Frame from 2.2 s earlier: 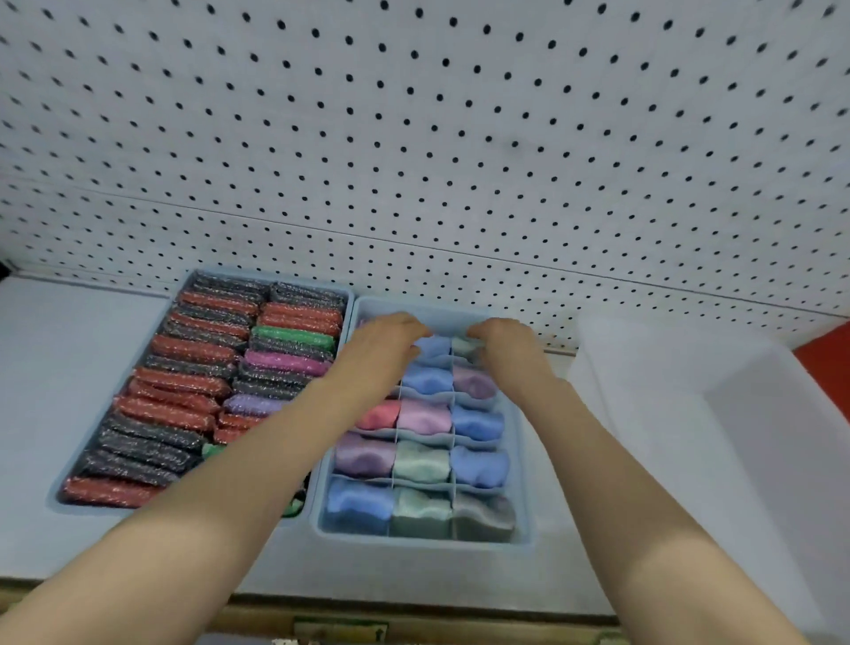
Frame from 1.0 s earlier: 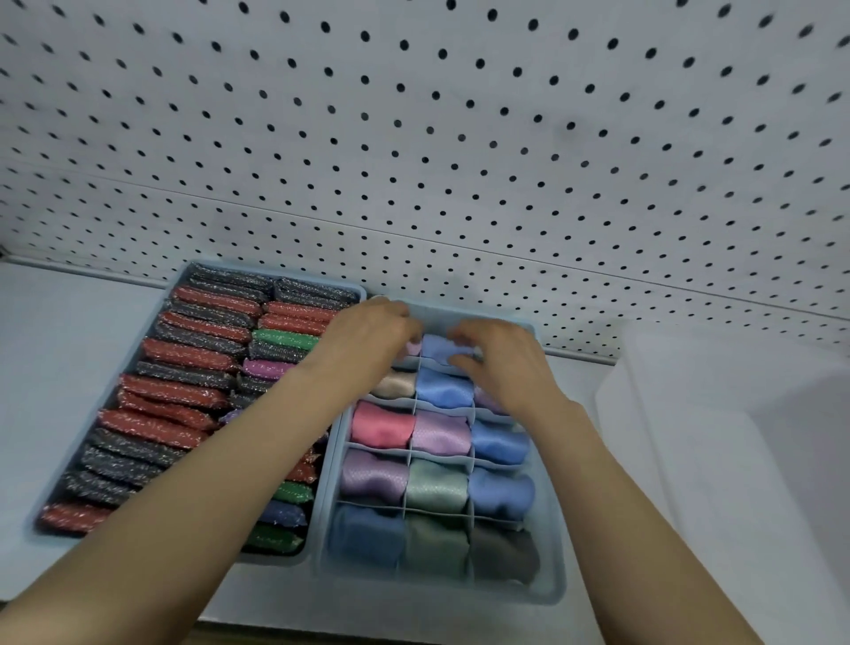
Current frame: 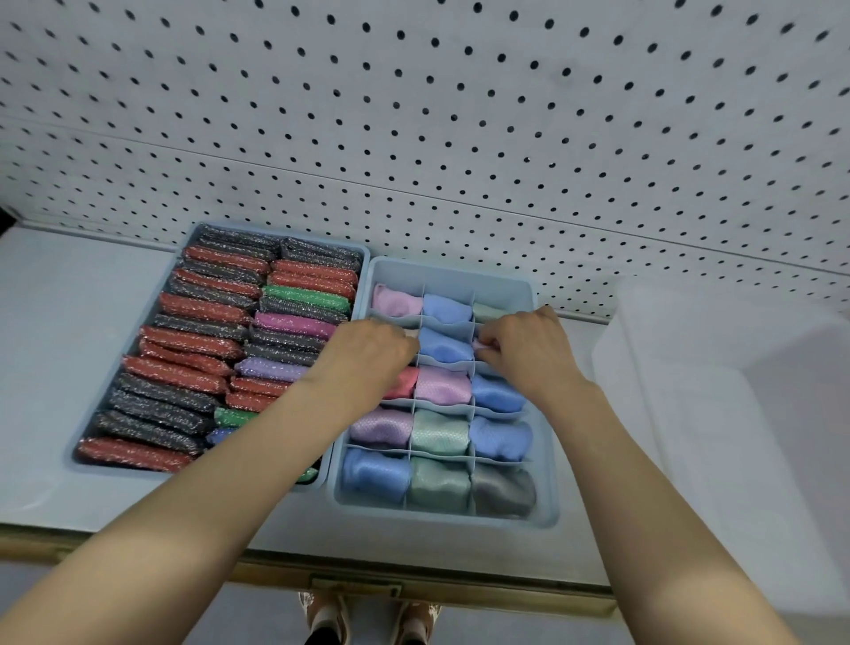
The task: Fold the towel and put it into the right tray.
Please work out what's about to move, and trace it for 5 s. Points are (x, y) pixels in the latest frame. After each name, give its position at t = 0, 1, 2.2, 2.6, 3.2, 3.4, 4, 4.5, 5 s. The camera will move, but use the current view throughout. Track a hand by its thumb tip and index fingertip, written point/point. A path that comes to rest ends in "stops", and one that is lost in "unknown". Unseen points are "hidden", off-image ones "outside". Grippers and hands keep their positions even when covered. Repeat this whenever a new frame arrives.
left hand: (390, 360)/(402, 344) (395, 407)/(399, 399) (358, 454)/(388, 426) (386, 463)/(390, 447) (391, 468)/(397, 466) (386, 446)/(399, 438) (224, 373)/(238, 313) (237, 332)/(235, 268) (233, 392)/(232, 339)
right hand: (486, 339)/(494, 354) (504, 400)/(496, 402) (509, 454)/(516, 460) (491, 474)/(509, 472) (440, 484)/(425, 468) (425, 445)/(417, 436) (267, 328)/(312, 305) (283, 285)/(309, 253) (256, 386)/(302, 339)

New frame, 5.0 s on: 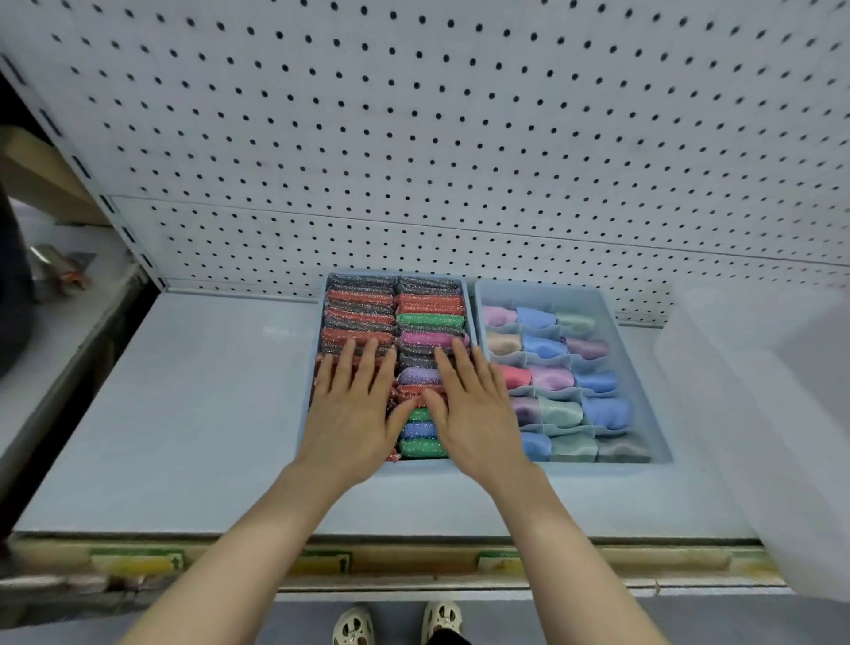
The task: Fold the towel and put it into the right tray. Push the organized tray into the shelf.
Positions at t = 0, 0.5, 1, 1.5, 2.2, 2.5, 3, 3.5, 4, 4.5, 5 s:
white plastic bin: (770, 419) (770, 419) (770, 419) (770, 419) (770, 419) (746, 413) (745, 500) outside outside outside outside
left hand: (411, 395)/(384, 359) (409, 381)/(381, 339) (487, 423)/(475, 367) (481, 431)/(473, 380) (727, 391)/(691, 352) (784, 416)/(737, 395) outside outside outside outside unknown
right hand: (428, 388)/(440, 353) (418, 362)/(433, 322) (603, 397)/(633, 369) (614, 401)/(635, 376) outside outside outside outside outside outside outside

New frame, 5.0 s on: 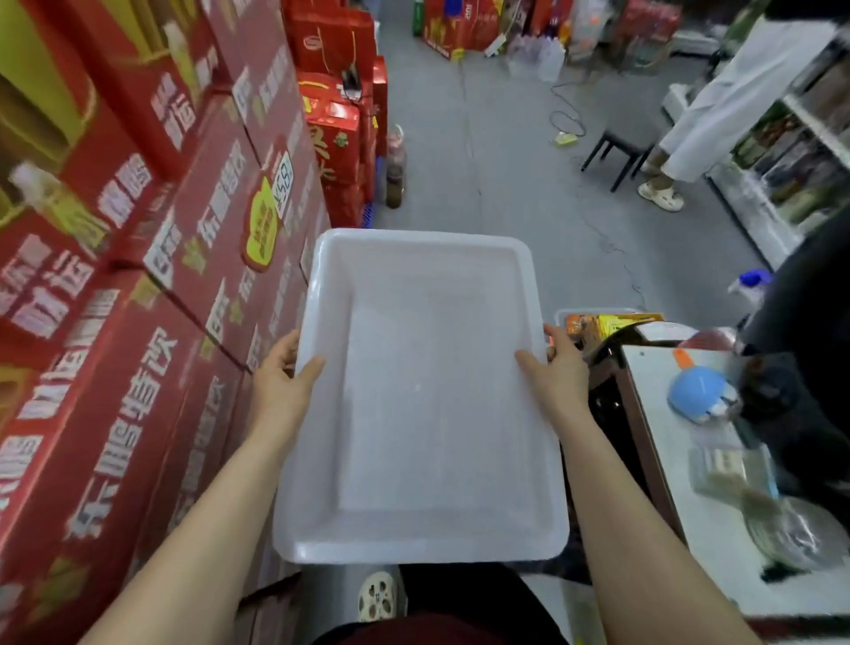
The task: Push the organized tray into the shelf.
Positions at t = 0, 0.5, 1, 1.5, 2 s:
white plastic bin: (422, 392) (434, 208) (391, 92) (309, 81) (271, 101)
left hand: (319, 359)/(306, 331) (366, 149)/(354, 135) (328, 42)/(318, 34) (267, 46)/(250, 43) (246, 78)/(226, 77)
right hand: (522, 353)/(535, 329) (497, 150)/(506, 138) (429, 30)/(431, 20) (319, 6)/(313, 1) (269, 32)/(261, 29)

